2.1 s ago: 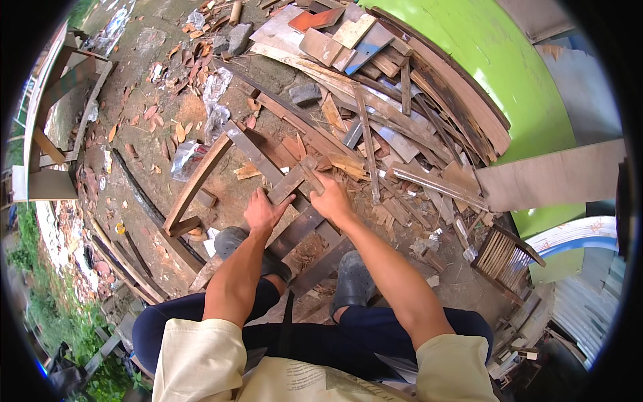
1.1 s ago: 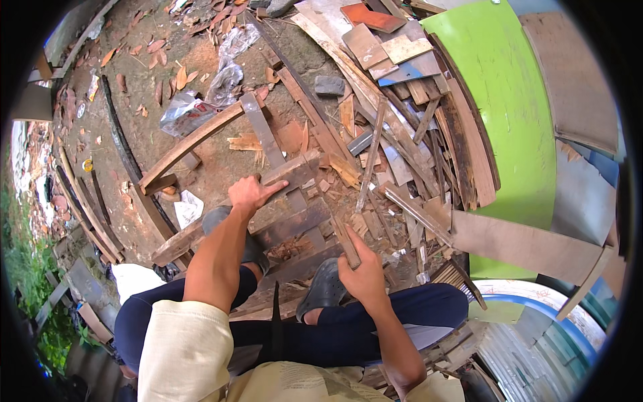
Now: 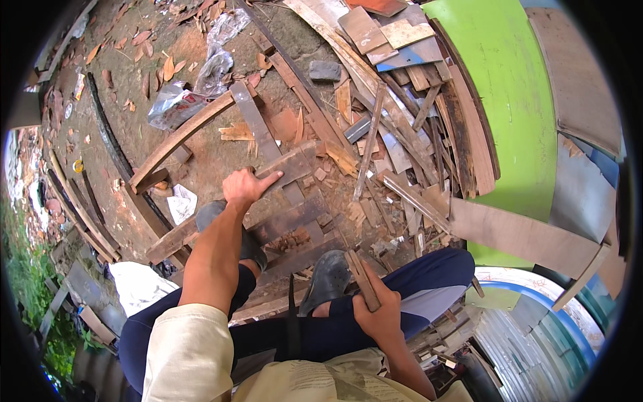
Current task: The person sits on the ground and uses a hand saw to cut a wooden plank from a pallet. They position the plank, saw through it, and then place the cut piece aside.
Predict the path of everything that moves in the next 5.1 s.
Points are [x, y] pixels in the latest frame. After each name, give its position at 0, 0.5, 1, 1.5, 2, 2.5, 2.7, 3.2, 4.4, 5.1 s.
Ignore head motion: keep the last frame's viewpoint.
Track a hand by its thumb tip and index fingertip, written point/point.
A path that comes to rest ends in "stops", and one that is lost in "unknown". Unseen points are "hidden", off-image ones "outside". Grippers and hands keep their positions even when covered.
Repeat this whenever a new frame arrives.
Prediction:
hand saw with wooden handle: [348, 248] [348, 248] [352, 252] [349, 245] [346, 238] [341, 230] [315, 170] [315, 175] [313, 169] [341, 236]
left hand: [281, 175]/[252, 181] [278, 174]/[249, 185] [280, 176]/[249, 185] [282, 174]/[254, 183] [285, 175]/[254, 185] [284, 173]/[253, 183] [282, 169]/[251, 180] [276, 166]/[245, 180] [292, 187]/[264, 169] [291, 176]/[264, 176]
right hand: [357, 288]/[362, 253] [356, 287]/[362, 252] [362, 292]/[366, 259] [358, 276]/[362, 247] [355, 266]/[357, 239] [354, 265]/[357, 238] [326, 207]/[331, 179] [330, 217]/[332, 188] [315, 199]/[321, 171] [347, 273]/[358, 238]

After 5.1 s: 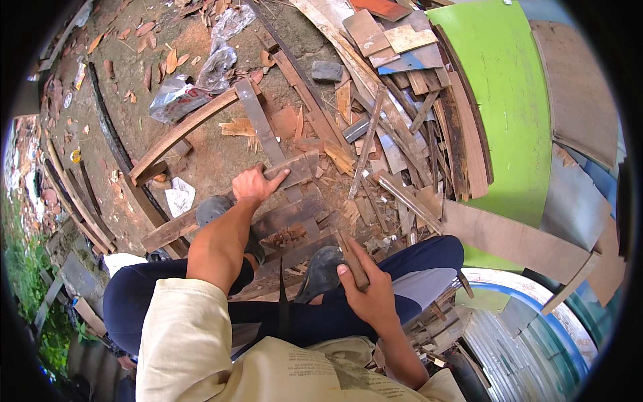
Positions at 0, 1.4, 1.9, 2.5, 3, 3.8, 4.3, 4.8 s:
hand saw with wooden handle: [338, 233] [323, 212] [328, 220] [341, 243] [342, 243] [314, 186] [311, 176] [314, 177]
right hand: [343, 268]/[353, 236] [332, 254]/[334, 219] [337, 262]/[341, 228] [349, 277]/[352, 248] [354, 291]/[357, 261] [323, 230]/[328, 199] [322, 217]/[327, 187] [322, 219]/[326, 189]

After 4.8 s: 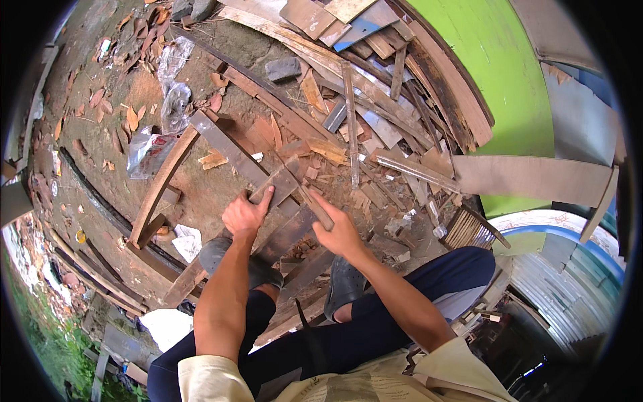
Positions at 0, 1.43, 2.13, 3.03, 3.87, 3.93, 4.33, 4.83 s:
hand saw with wooden handle: [300, 186] [369, 188] [355, 177] [316, 199] [292, 211] [285, 218] [253, 256] [193, 181]
long brown wooden plank: [229, 229] [226, 237] [237, 218] [226, 222] [218, 235] [215, 237] [212, 235] [201, 258]
left hand: [272, 188]/[248, 199] [266, 190]/[242, 185] [287, 189]/[285, 182] [272, 195]/[240, 180] [288, 178]/[253, 164] [288, 180]/[254, 166] [201, 229]/[181, 230] [172, 274]/[174, 274]
right hand: [324, 226]/[318, 193] [382, 227]/[381, 189] [361, 223]/[364, 179] [319, 224]/[320, 193] [315, 246]/[314, 209] [313, 256]/[312, 218] [287, 287]/[282, 254] [211, 202]/[207, 174]

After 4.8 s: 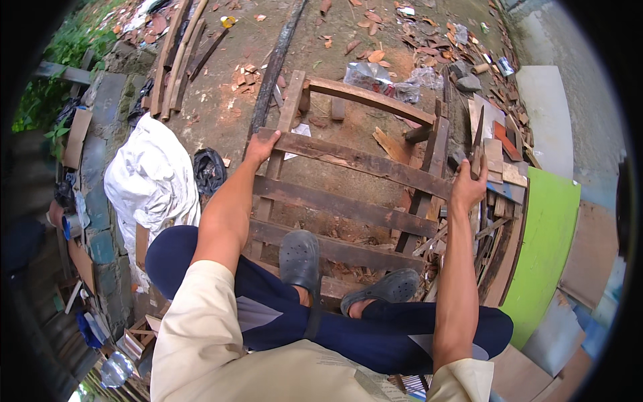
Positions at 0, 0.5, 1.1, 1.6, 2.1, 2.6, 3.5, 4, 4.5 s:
hand saw with wooden handle: [477, 146] [471, 198] [458, 200] [457, 212] [455, 219] [453, 214] [456, 217] [451, 218] [447, 214]
long brown wooden plank: [357, 160] [364, 165] [358, 172] [365, 185] [362, 192] [354, 189] [357, 191] [360, 194] [356, 189]
left hand: [278, 134]/[261, 137] [276, 139]/[264, 141] [267, 143]/[257, 145] [265, 152]/[248, 155] [263, 159]/[242, 170] [266, 161]/[240, 172] [260, 163]/[243, 172] [255, 160]/[238, 169] [246, 158]/[227, 166]
right hand: [468, 159]/[481, 153] [452, 198]/[456, 197] [442, 205]/[445, 203] [443, 211]/[446, 208] [442, 218]/[445, 215] [444, 218]/[446, 215] [442, 220]/[445, 216] [440, 220]/[442, 217] [438, 216]/[439, 214]

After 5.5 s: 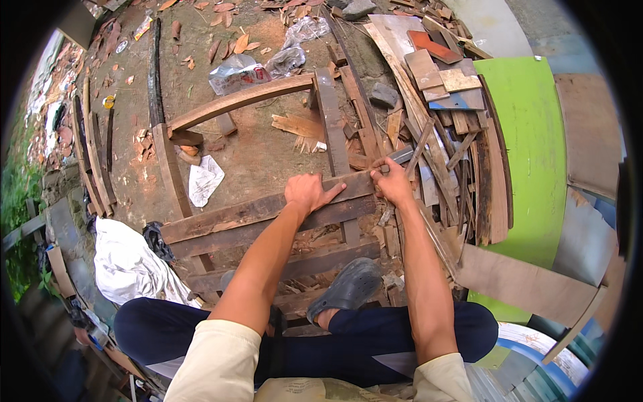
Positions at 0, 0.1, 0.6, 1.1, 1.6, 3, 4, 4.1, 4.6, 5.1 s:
hand saw with wooden handle: [380, 163] [373, 164] [385, 147] [378, 163] [376, 156] [386, 169] [387, 148] [384, 147] [380, 149] [379, 151]
long brown wooden plank: [267, 207] [268, 209] [270, 212] [265, 212] [262, 206] [261, 199] [260, 177] [256, 177] [253, 178] [264, 175]
left hand: [345, 188]/[315, 183] [345, 190]/[316, 188] [347, 196]/[318, 190] [347, 194]/[318, 187] [212, 182]/[193, 179] [173, 218]/[172, 223] [168, 205]/[164, 204] [165, 207]/[162, 206] [166, 208]/[163, 206] [183, 185]/[173, 181]
right hand: [372, 173]/[375, 166] [372, 174]/[375, 166] [403, 147]/[403, 143] [392, 168]/[394, 157] [374, 172]/[379, 166] [377, 179]/[383, 174] [375, 160]/[382, 154] stops

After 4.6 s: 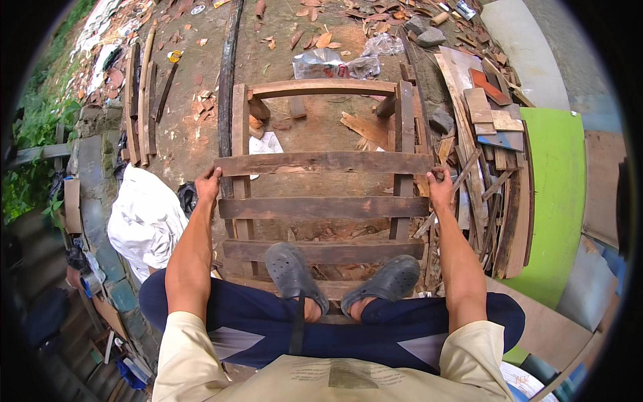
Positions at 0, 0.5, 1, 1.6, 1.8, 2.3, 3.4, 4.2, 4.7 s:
hand saw with wooden handle: [439, 167] [439, 168] [441, 166] [453, 129] [456, 133] [449, 127] [474, 128] [443, 122] [434, 127]
long brown wooden plank: [325, 162] [338, 160] [340, 166] [336, 172] [330, 172] [333, 172] [333, 174] [331, 174] [328, 174]
left hand: [223, 168]/[219, 166] [255, 148]/[243, 142] [400, 164]/[372, 159] [398, 171]/[371, 164] [398, 172]/[371, 165] [400, 173]/[372, 167] [398, 172]/[372, 168] stops
right hand: [431, 173]/[436, 171] [431, 173]/[437, 172] [433, 169]/[437, 167] [466, 119]/[459, 126] [464, 120]/[454, 133] [454, 110]/[445, 125] [498, 111]/[479, 124] [453, 107]/[441, 126] [440, 110]/[433, 122]

